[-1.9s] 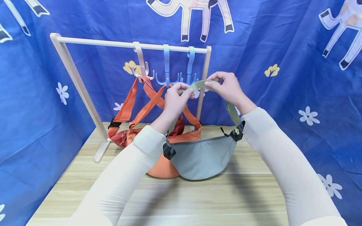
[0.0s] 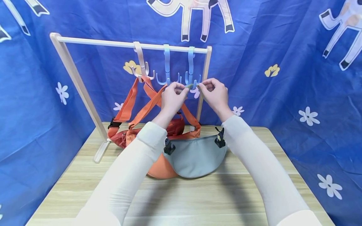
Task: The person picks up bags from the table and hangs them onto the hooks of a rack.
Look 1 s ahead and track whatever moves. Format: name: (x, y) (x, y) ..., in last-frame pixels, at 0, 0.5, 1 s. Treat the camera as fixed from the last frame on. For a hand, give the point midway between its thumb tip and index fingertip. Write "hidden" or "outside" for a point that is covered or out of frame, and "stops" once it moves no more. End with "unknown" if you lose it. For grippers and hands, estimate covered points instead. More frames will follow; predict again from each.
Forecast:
left hand: (177, 88) (173, 88) (167, 90)
right hand: (191, 83) (197, 85) (206, 88)

